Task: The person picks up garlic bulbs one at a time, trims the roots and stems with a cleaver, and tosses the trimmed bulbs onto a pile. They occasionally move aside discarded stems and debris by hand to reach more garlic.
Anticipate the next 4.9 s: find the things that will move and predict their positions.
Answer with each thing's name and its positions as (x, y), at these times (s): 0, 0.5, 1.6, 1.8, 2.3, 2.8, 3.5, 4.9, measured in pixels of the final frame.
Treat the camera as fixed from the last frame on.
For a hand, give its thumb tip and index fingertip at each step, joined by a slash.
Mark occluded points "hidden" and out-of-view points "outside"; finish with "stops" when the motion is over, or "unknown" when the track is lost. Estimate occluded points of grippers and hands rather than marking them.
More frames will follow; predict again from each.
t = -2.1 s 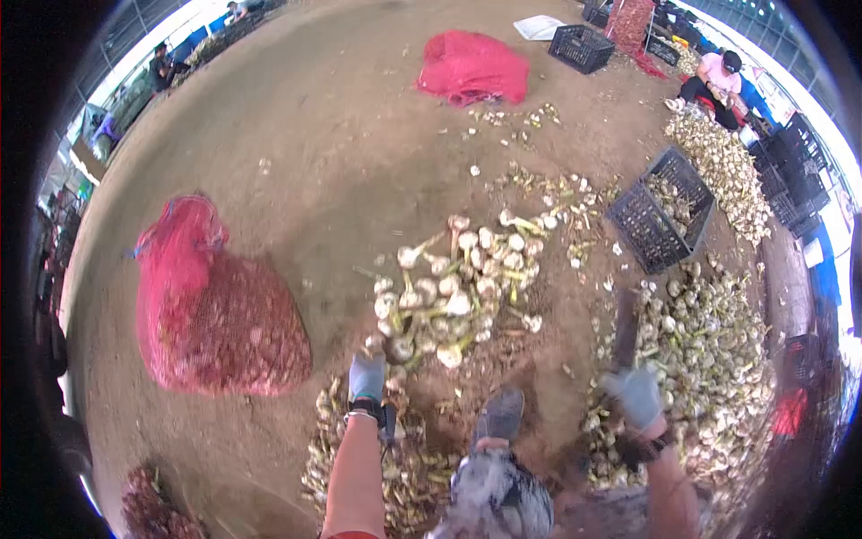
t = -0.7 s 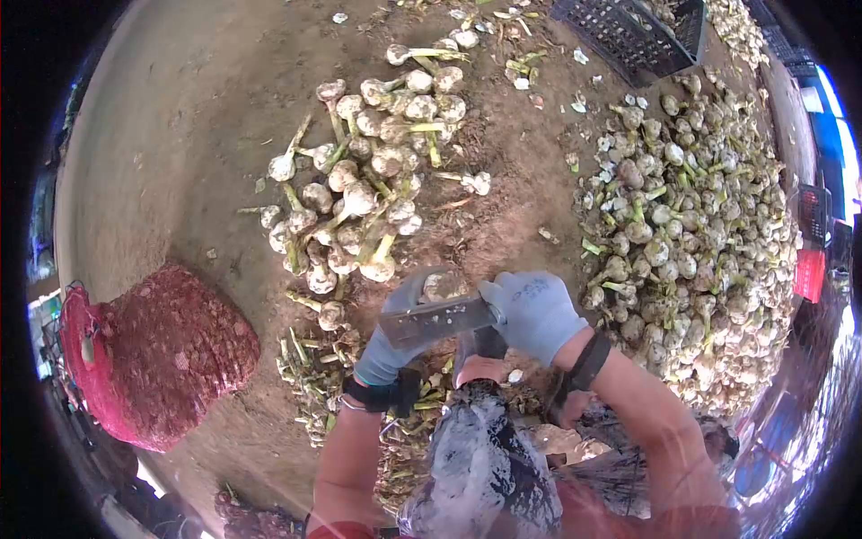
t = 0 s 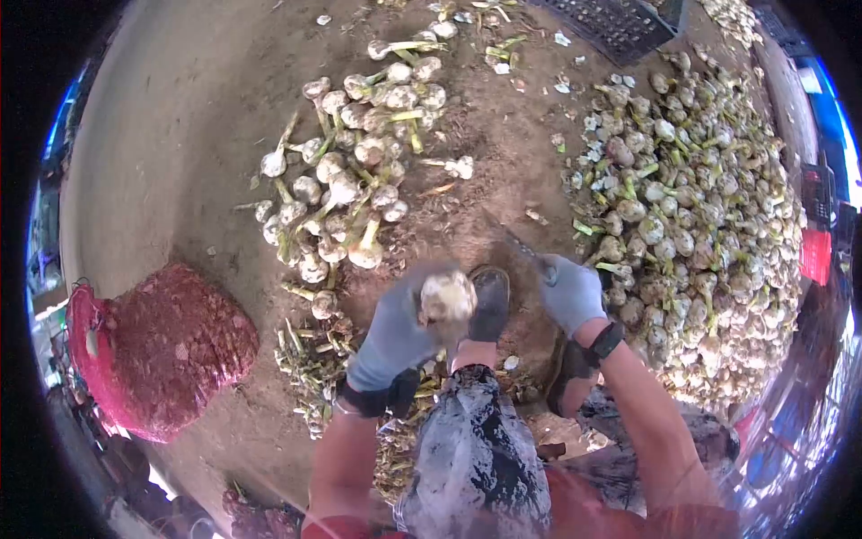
steel cleaver: (520, 245) (493, 271) (518, 214) (468, 282) (412, 324) (504, 225) (539, 241) (497, 255)
garlic bulb: (365, 252) (365, 252) (456, 283) (433, 284) (431, 290) (427, 284) hidden hidden
garlic bulb: (323, 305) (323, 305) (323, 305) (323, 305) (323, 305) (323, 305) hidden (439, 324)
left hand: (465, 337)/(458, 279) (457, 320)/(468, 309) (473, 307)/(439, 257) (452, 313)/(427, 263) (447, 332)/(432, 279) (421, 286)/(429, 264) (362, 300)/(356, 275) (455, 357)/(434, 289)
right hand: (536, 286)/(538, 270) (506, 305)/(512, 295) (480, 270)/(475, 259) (464, 288)/(472, 280) (474, 323)/(477, 294) (464, 280)/(458, 282) (524, 290)/(521, 290) (518, 290)/(525, 274)

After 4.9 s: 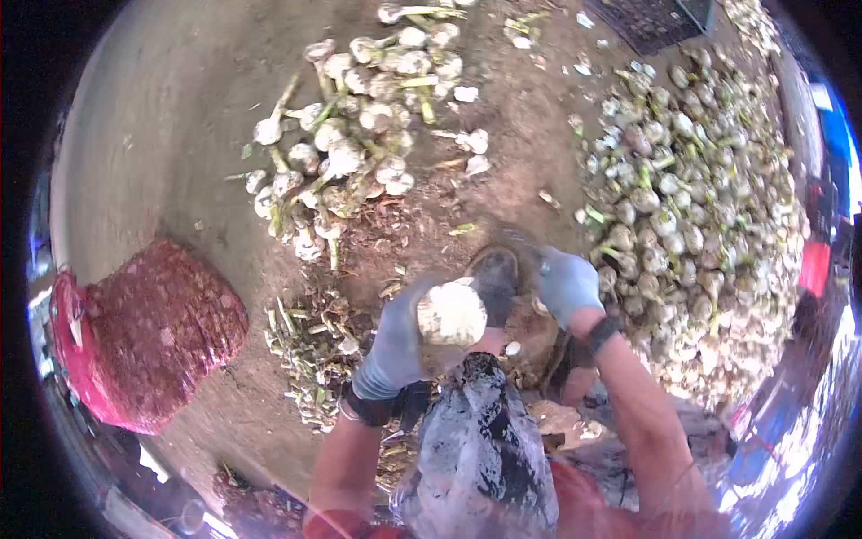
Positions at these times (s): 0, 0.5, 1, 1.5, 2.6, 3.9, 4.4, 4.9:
steel cleaver: (509, 237) (450, 273) (541, 225) (493, 195) (416, 309) (527, 210) (508, 178) (418, 278)
garlic bulb: (451, 313) (439, 284) hidden hidden hidden hidden hidden hidden
garlic bulb: (308, 247) (308, 247) (308, 247) (308, 247) (308, 247) hidden (430, 249) (425, 251)
left hand: (470, 351)/(450, 275) (441, 271)/(442, 262) (364, 246)/(331, 235) (418, 289)/(408, 270) (444, 313)/(419, 258) (312, 269)/(293, 240) (459, 274)/(432, 239) (438, 288)/(407, 240)
right hand: (531, 275)/(537, 259) (468, 283)/(467, 264) (515, 281)/(516, 268) (458, 262)/(454, 250) (472, 330)/(471, 287) (509, 275)/(510, 262) (464, 255)/(467, 253) (481, 287)/(474, 261)

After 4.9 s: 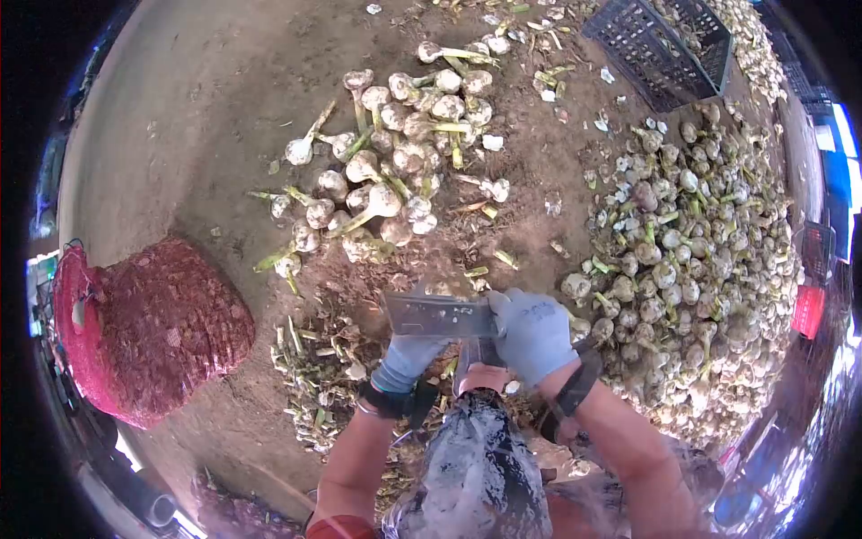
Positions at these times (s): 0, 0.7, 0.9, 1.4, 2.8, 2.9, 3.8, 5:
steel cleaver: (439, 317) (501, 300) (474, 314) (541, 275) (518, 272) (513, 301) (544, 249) (495, 272)
garlic bulb: (444, 291) (473, 322) hidden hidden hidden hidden hidden hidden
garlic bulb: (358, 245) (358, 245) (358, 245) hidden (480, 326) (487, 310) hidden hidden
garlic bulb: (384, 201) (384, 201) (384, 201) (384, 201) (384, 201) (384, 201) (393, 206) (460, 318)
left hand: (454, 327)/(428, 278) (482, 347)/(478, 300) (467, 346)/(487, 317) (413, 264)/(387, 222) (493, 352)/(482, 292) (496, 344)/(486, 291) (404, 224)/(371, 196) (480, 335)/(461, 280)
right hand: (497, 330)/(493, 306) (521, 316)/(524, 306) (500, 323)/(505, 316) (524, 321)/(532, 320) (535, 309)/(535, 307) (525, 317)/(527, 312) (517, 306)/(518, 296) (518, 307)/(518, 297)

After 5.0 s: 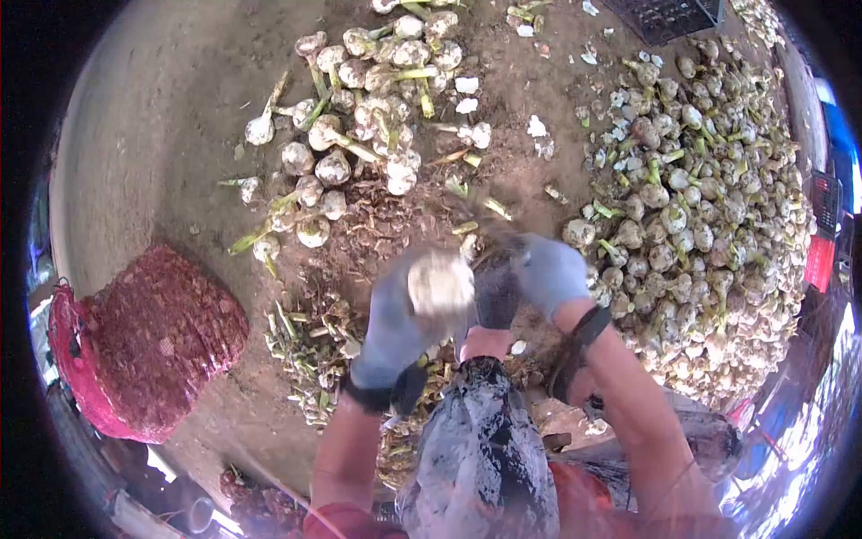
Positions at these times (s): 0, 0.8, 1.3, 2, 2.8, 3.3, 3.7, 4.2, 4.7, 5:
steel cleaver: (482, 226) (534, 229) (511, 183) (420, 295) (486, 258) (539, 208) (415, 257) (398, 307) (472, 235) (487, 255)
garlic bulb: (312, 230) (312, 230) (433, 247) (435, 262) hidden hidden hidden hidden hidden hidden
garlic bulb: (333, 203) (333, 203) (333, 203) (333, 203) (333, 203) (305, 213) (381, 256) (415, 266) (440, 288) hidden
left hand: (467, 302)/(438, 241) (406, 222)/(389, 180) (427, 261)/(410, 225) (429, 299)/(418, 257) (467, 316)/(475, 293) (336, 259)/(292, 228) (385, 276)/(362, 249) (427, 301)/(396, 253) (455, 314)/(446, 269) (461, 323)/(471, 302)
right hand: (512, 264)/(512, 252) (520, 278)/(522, 271) (474, 252)/(470, 239) (488, 291)/(479, 269) (506, 289)/(513, 285) (520, 271)/(523, 269) (461, 288)/(466, 265) (470, 305)/(464, 287) (507, 266)/(511, 257) (513, 291)/(517, 283)

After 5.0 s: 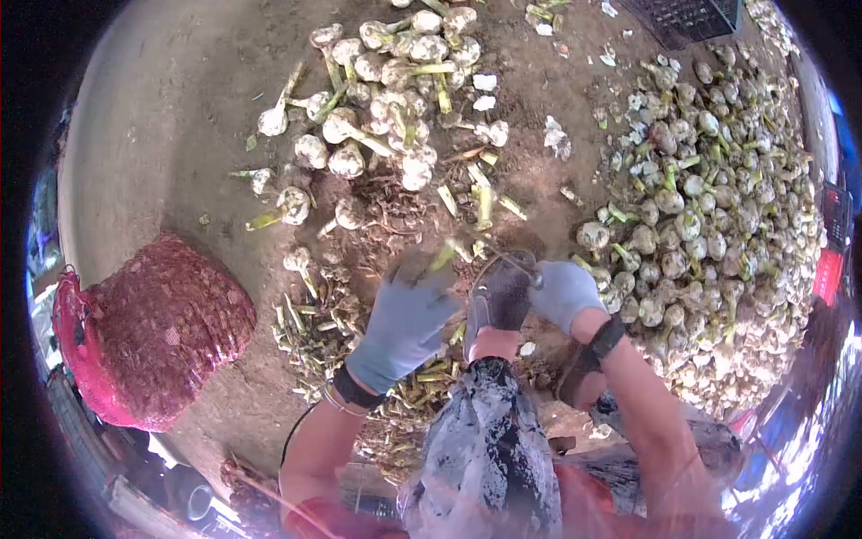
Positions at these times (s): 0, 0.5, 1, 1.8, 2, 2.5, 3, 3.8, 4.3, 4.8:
steel cleaver: (501, 255) (539, 202) (451, 244) (510, 240) (490, 262) (493, 231) (496, 196) (415, 310) (494, 245) (492, 264)
garlic bulb: (350, 213) (350, 214) (435, 258) (451, 296) (467, 293) hidden hidden hidden hidden hidden
garlic bulb: (296, 259) (296, 259) (296, 259) (296, 259) (296, 259) (296, 259) (340, 255) (428, 275) (450, 323) hidden
left hand: (473, 324)/(485, 303) (359, 233)/(328, 208) (456, 283)/(436, 232) (476, 320)/(455, 259) (477, 305)/(475, 266) (519, 294)/(531, 259) (354, 270)/(341, 252) (452, 311)/(431, 258) (444, 327)/(446, 276) (455, 302)/(474, 290)
right hand: (526, 292)/(530, 285) (512, 263)/(514, 251) (476, 278)/(479, 255) (534, 275)/(537, 259) (512, 272)/(518, 256) (515, 304)/(513, 300) (477, 268)/(476, 255) (484, 313)/(479, 286) (527, 287)/(528, 278) (513, 301)/(522, 294)

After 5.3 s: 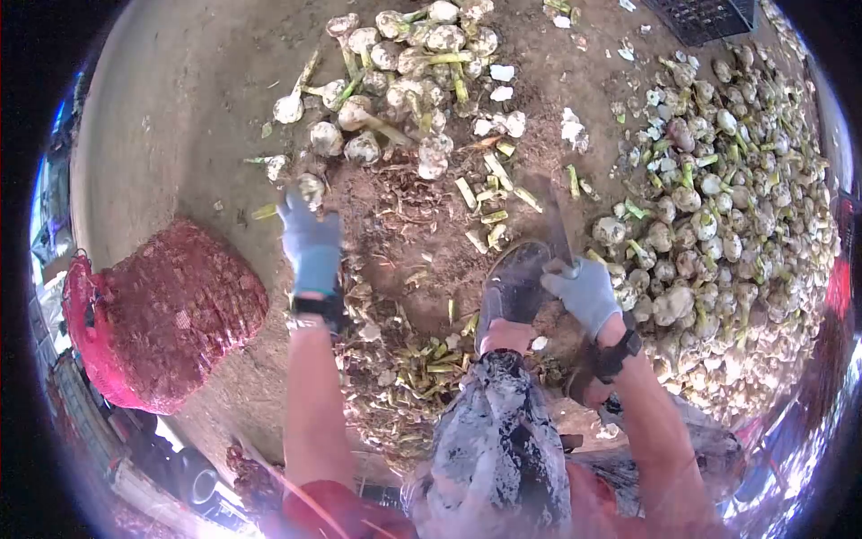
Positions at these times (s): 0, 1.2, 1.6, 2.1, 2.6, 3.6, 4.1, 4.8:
steel cleaver: (554, 222) (407, 284) (436, 285) (509, 250) (495, 255) (461, 268) (542, 233) (578, 212)
garlic bulb: (310, 190) (428, 246) (444, 253) (477, 275) (658, 308) hidden hidden hidden
garlic bulb: hidden (431, 162) (431, 162) (431, 162) (431, 162) (490, 234) (491, 261) hidden
left hand: (327, 213)/(302, 181) (440, 297)/(417, 235) (450, 308)/(425, 243) (488, 299)/(480, 251) (571, 301)/(597, 261) (498, 267)/(485, 214) (503, 285)/(506, 245) (427, 192)/(438, 160)
right hand: (544, 279)/(549, 273) (489, 304)/(483, 272) (499, 294)/(500, 269) (526, 268)/(530, 259) (534, 276)/(522, 285) (533, 272)/(527, 251) (548, 263)/(549, 250) (553, 280)/(558, 262)

